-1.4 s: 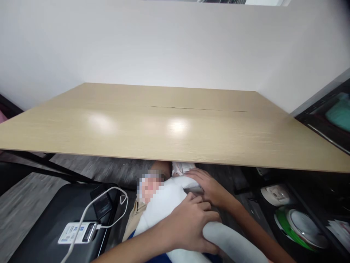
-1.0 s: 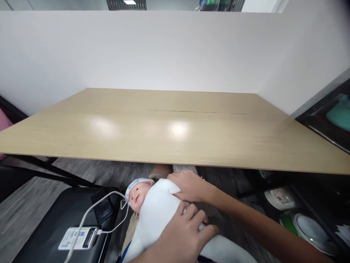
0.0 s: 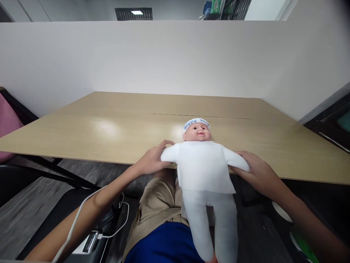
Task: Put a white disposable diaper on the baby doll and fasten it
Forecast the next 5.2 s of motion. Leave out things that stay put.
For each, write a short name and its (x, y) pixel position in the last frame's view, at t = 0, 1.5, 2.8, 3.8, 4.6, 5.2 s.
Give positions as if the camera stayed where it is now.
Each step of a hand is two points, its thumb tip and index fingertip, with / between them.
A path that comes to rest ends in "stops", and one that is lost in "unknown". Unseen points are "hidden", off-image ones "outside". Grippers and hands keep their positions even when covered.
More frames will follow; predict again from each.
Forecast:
baby doll in white outfit: (205, 179) (184, 112) (185, 109) stops
white disposable diaper: hidden hidden (193, 197) (212, 211) (190, 182) (188, 169)
left hand: (170, 163)/(175, 146) (166, 111)/(161, 107) (180, 193)/(179, 197) outside (190, 195)/(192, 193) (168, 162)/(170, 163)
right hand: (231, 163)/(230, 159) (202, 114)/(204, 111) (206, 195)/(208, 193) (233, 246)/(234, 236) (203, 177)/(205, 171) (182, 164)/(178, 150)

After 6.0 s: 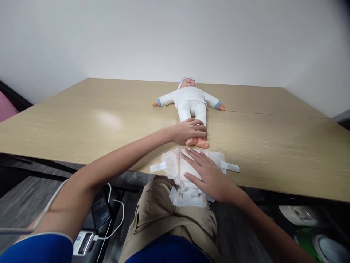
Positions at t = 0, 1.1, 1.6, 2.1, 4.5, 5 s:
baby doll in white outfit: (191, 102) (189, 98) (185, 91) (190, 101) (186, 110) (186, 110)
white disposable diaper: (192, 178) hidden (185, 124) (190, 130) (185, 113) (186, 117)
left hand: (197, 142)/(204, 142) (205, 86)/(207, 77) (204, 103)/(210, 93) (183, 131)/(192, 123) (180, 98)/(177, 105) (172, 101)/(174, 99)

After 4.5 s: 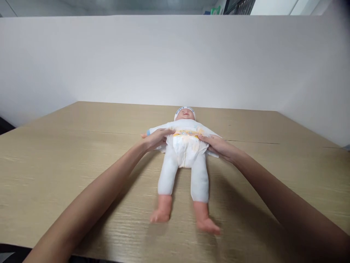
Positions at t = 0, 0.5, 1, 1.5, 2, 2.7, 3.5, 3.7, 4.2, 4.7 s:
white disposable diaper: (185, 148) (188, 159) (188, 160) (190, 162) (189, 161) (187, 160) (186, 163) (187, 162) (184, 164) (190, 163)
left hand: (178, 132)/(175, 138) (168, 137)/(171, 133) (166, 162)/(169, 149) (209, 152)/(207, 142) (207, 159)/(205, 144) (164, 150)/(160, 147) (178, 138)/(173, 148) (174, 134)/(172, 143) (186, 185)/(181, 190) (191, 182)/(179, 181)
right hand: (196, 135)/(193, 139) (206, 153)/(200, 138) (217, 170)/(212, 158) (215, 160)/(225, 164) (199, 142)/(206, 150) (190, 149)/(189, 146) (171, 146)/(181, 147) (177, 140)/(184, 147) (190, 167)/(191, 165) (195, 182)/(201, 185)

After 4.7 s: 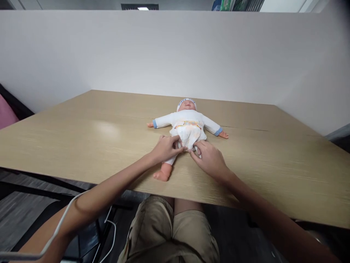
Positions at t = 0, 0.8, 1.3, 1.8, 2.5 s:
left hand: (188, 149)/(179, 148) (184, 149)/(180, 149) (185, 147)/(176, 141) (186, 144)/(181, 142) (178, 139)/(176, 137)
right hand: (191, 150)/(195, 152) (192, 153)/(192, 151) (193, 147)/(200, 144) (193, 145)/(195, 148) (201, 146)/(200, 145)

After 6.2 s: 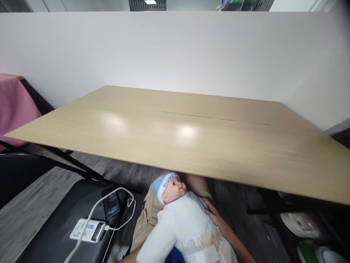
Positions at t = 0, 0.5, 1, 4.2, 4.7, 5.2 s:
baby doll in white outfit: hidden (187, 229) (184, 229) (182, 222) (182, 223) (180, 226)
white disposable diaper: hidden (210, 254) (211, 258) (211, 196) stops

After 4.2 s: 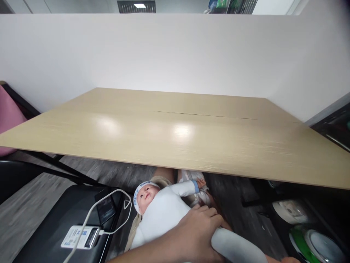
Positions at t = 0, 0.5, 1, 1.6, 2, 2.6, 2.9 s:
baby doll in white outfit: (175, 217) (175, 218) (173, 221) (168, 233) (179, 238) (193, 234) (208, 197)
left hand: (229, 262)/(227, 234) outside/(226, 236) outside/(226, 248) (222, 253)/(221, 245) (158, 261)/(161, 253) (159, 228)/(156, 199) (173, 181)/(176, 159)

